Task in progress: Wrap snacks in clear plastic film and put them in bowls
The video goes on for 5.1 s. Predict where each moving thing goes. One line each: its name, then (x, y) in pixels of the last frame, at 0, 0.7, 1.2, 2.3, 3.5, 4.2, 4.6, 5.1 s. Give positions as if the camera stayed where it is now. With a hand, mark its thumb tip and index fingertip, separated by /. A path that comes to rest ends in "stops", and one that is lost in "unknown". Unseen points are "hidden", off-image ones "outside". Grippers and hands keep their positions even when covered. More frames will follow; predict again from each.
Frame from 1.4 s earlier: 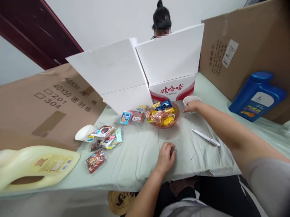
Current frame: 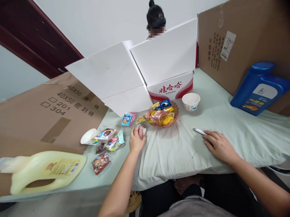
white utility knife: (199, 131) (200, 135) (195, 143) (208, 143) stops
reddish-brown snack packets: (141, 131) (172, 144) (169, 144) (165, 151) (177, 151) (181, 151) (169, 142) (178, 154)
clear plastic film sheet: (141, 131) (172, 145) (169, 144) (165, 150) (176, 151) (178, 165) (175, 163) (179, 161)
left hand: (143, 136)/(138, 126) (167, 149)/(163, 140) (167, 148)/(163, 139) (155, 147)/(158, 146) (167, 157)/(170, 156) (180, 160)/(183, 147) (164, 141)/(165, 133) (182, 168)/(183, 147)
right hand: (205, 141)/(202, 138) (207, 139)/(201, 136) (202, 143)/(197, 141) (172, 151)/(169, 150) (186, 153)/(180, 144) (185, 145)/(179, 137) (183, 147)/(180, 138) (184, 148)/(178, 142)

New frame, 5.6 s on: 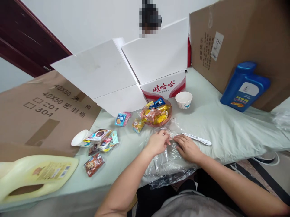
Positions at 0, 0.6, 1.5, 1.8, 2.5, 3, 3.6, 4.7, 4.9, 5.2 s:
white utility knife: (197, 139) (197, 139) (197, 139) (197, 139) (197, 139) (197, 139) (197, 139) (197, 139) (197, 139) (205, 137)
reddish-brown snack packets: (168, 141) (164, 137) (158, 105) stops
clear plastic film sheet: (169, 158) (168, 157) (169, 156) (166, 154) (171, 155) (168, 153) (168, 149) (168, 147) (167, 147) (172, 144)
left hand: (164, 144)/(170, 139) (163, 140)/(171, 132) (171, 142)/(172, 140) (156, 157)/(156, 154) (148, 165)/(150, 165) (148, 151)/(148, 155) (147, 148)/(147, 148) (147, 146)/(143, 145) (154, 147)/(153, 144) (165, 154)/(165, 142)
right hand: (177, 146)/(172, 140) (176, 148)/(173, 143) (175, 148)/(172, 140) (174, 148)/(172, 139) (190, 157)/(182, 145) (190, 154)/(186, 156) (186, 138)/(184, 137) (187, 141)/(181, 135) (184, 144)/(179, 136) (191, 138)/(190, 130)

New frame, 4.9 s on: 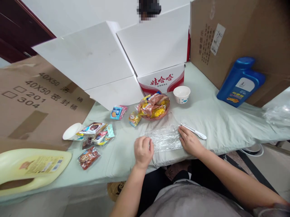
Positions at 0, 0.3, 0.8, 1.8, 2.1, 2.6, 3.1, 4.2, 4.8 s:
white utility knife: (195, 131) (203, 129) stops
clear plastic film sheet: (164, 140) (169, 138) (166, 140) (169, 142) (169, 142) (170, 142) (180, 150) (174, 142) (175, 140)
left hand: (151, 140)/(150, 137) (161, 146)/(162, 135) (154, 149)/(151, 137) (147, 142)/(147, 142) (147, 140)/(145, 138) (167, 150)/(164, 137) (181, 168)/(183, 151) (169, 139)/(172, 138) (173, 140)/(177, 134)
right hand: (180, 137)/(176, 129) (188, 132)/(187, 124) (177, 143)/(179, 127) (189, 135)/(188, 135) (188, 134)/(188, 131) (183, 155)/(179, 137) (197, 165)/(188, 167) (170, 131)/(170, 128) (181, 158)/(176, 151)

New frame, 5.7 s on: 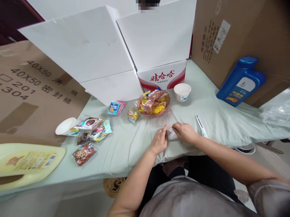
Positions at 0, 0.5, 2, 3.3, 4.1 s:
white utility knife: (201, 127) (201, 127) (198, 120) hidden (207, 136)
blue and yellow snack packets: (133, 115) (133, 115) (133, 115) (164, 135) (164, 136)
clear plastic film sheet: (133, 115) (133, 115) (133, 115) (164, 135) (163, 134)
left hand: (166, 136)/(169, 124) (166, 136)/(171, 132) (150, 124)/(150, 120) (157, 136)/(156, 129) (160, 138)/(161, 138)
right hand: (174, 129)/(173, 130) (175, 133)/(170, 128) (195, 129)/(196, 124) (177, 142)/(169, 138) (165, 133)/(165, 133)

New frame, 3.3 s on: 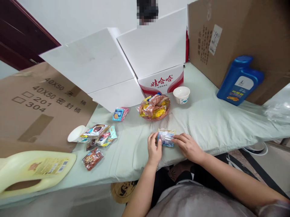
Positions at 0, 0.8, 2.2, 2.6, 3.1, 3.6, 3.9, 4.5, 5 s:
blue and yellow snack packets: (166, 138) (166, 139) (173, 141) (173, 142) (175, 143) (172, 144) (172, 143) (171, 146) (172, 147)
clear plastic film sheet: (166, 137) (165, 137) (172, 140) (175, 139) (175, 140) stops
left hand: (159, 139)/(158, 133) (162, 141)/(163, 140) (170, 151)/(172, 145) (167, 142)/(168, 141) (164, 141)/(167, 139) (166, 146)/(165, 134) (168, 142)/(171, 137) (156, 136)/(158, 137) (164, 153)/(166, 151)
right hand: (179, 144)/(170, 141) (167, 135)/(167, 135) (176, 145)/(169, 134) (186, 129)/(183, 129) (186, 126)/(185, 126) (182, 125)/(181, 127) (183, 125)/(182, 126) (188, 122)/(186, 124) (190, 119)/(191, 116)

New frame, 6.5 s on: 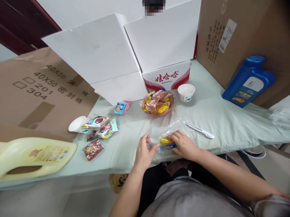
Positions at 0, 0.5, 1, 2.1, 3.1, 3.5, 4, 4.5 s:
blue and yellow snack packets: (167, 143) (175, 154) (178, 95) (148, 99) stops
clear plastic film sheet: (169, 136) (162, 146) (170, 139) (166, 140) (162, 142) (164, 144) (162, 139) (167, 137)
left hand: (158, 145)/(154, 139) (147, 134)/(147, 136) (145, 134)/(146, 137) (145, 135)/(146, 136) (147, 161)/(151, 160) (148, 144)/(149, 143) (143, 138)/(138, 133) (163, 148)/(162, 136)
right hand: (173, 147)/(166, 138) (184, 154)/(172, 150) (179, 102)/(179, 90) (167, 148)/(160, 137) (189, 159)/(181, 157) (182, 138)/(177, 139) (179, 131)/(178, 125) (179, 126)/(179, 122)

